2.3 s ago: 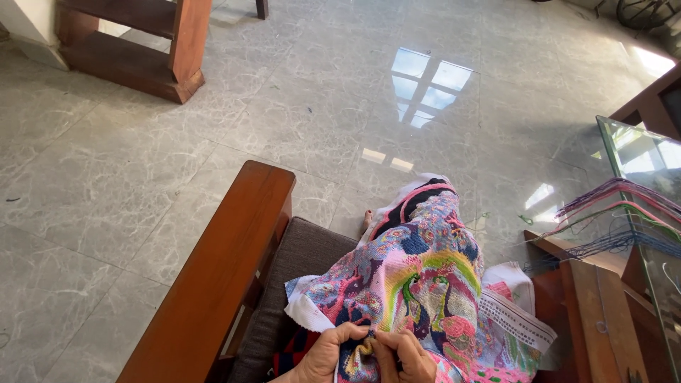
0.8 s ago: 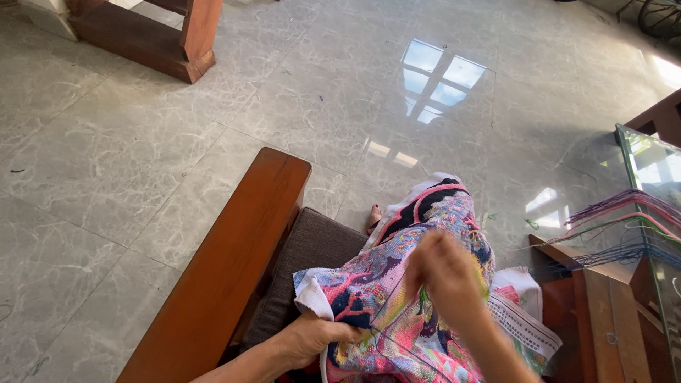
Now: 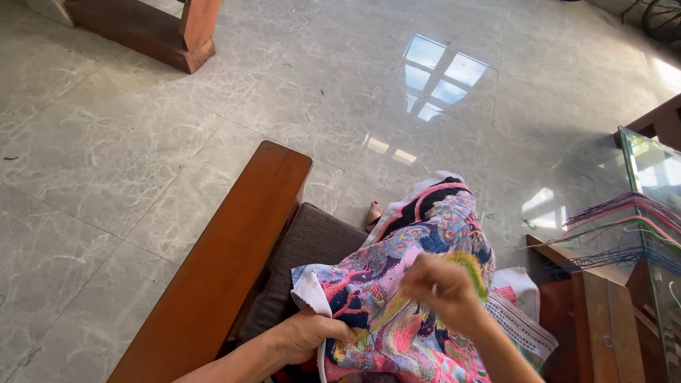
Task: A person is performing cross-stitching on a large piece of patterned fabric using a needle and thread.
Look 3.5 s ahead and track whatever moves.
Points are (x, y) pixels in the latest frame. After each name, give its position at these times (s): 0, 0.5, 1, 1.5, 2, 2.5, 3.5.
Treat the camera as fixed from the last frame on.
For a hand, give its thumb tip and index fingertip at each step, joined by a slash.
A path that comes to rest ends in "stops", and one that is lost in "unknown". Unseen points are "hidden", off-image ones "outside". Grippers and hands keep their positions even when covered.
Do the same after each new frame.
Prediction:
colorful patterned cross-stitch fabric: (410, 303) (416, 294) (426, 292) (427, 290) (428, 289) stops
needle with dark blue thread: (404, 285) (510, 193) (368, 331) (377, 322) stops
left hand: (355, 338)/(368, 313) (359, 335)/(364, 327) (366, 323)/(369, 323) (371, 318)/(368, 317) (371, 318)/(378, 304) stops
right hand: (403, 287)/(406, 294) (523, 178)/(519, 190) (359, 350)/(362, 341) (386, 326)/(381, 318) (386, 326)/(381, 319) (385, 325)/(380, 318) (380, 320)/(379, 321)

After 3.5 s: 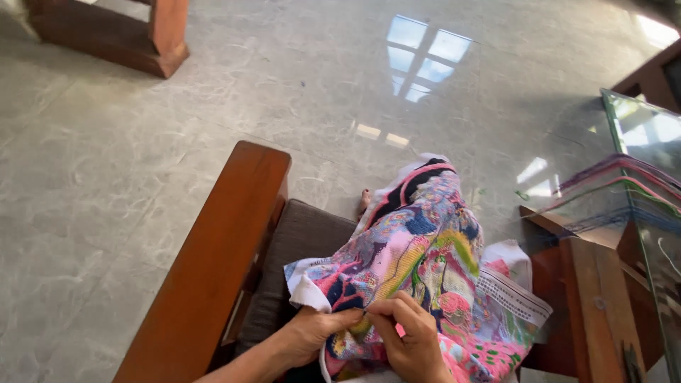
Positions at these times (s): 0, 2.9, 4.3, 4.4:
needle with dark blue thread: (365, 310) (380, 304) (375, 306) (375, 306)
right hand: (371, 312)/(370, 313) (384, 311)/(384, 306) (420, 333)/(424, 314) (377, 323)/(388, 312)

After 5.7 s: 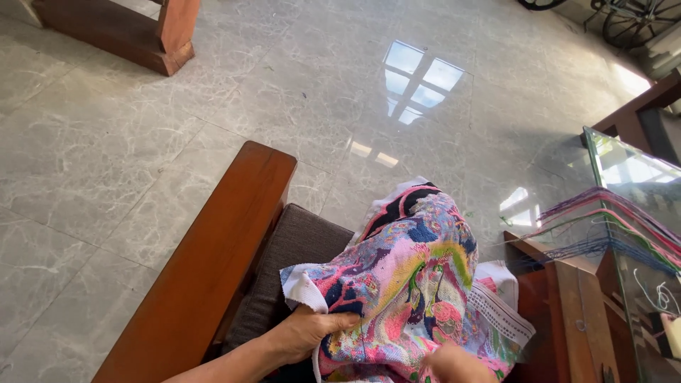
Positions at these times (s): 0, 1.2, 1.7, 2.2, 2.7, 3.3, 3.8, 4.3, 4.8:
needle with dark blue thread: hidden (366, 314) (366, 315) (366, 313) (371, 318) (364, 319) (363, 311) (454, 220) (413, 248)
left hand: (362, 317)/(367, 302) (361, 323)/(368, 304) (361, 320)/(366, 296) (359, 314)/(361, 289) (363, 321)/(357, 316) (367, 326)/(365, 313) (360, 326)/(352, 331) (359, 324)/(362, 307) (363, 325)/(356, 321)

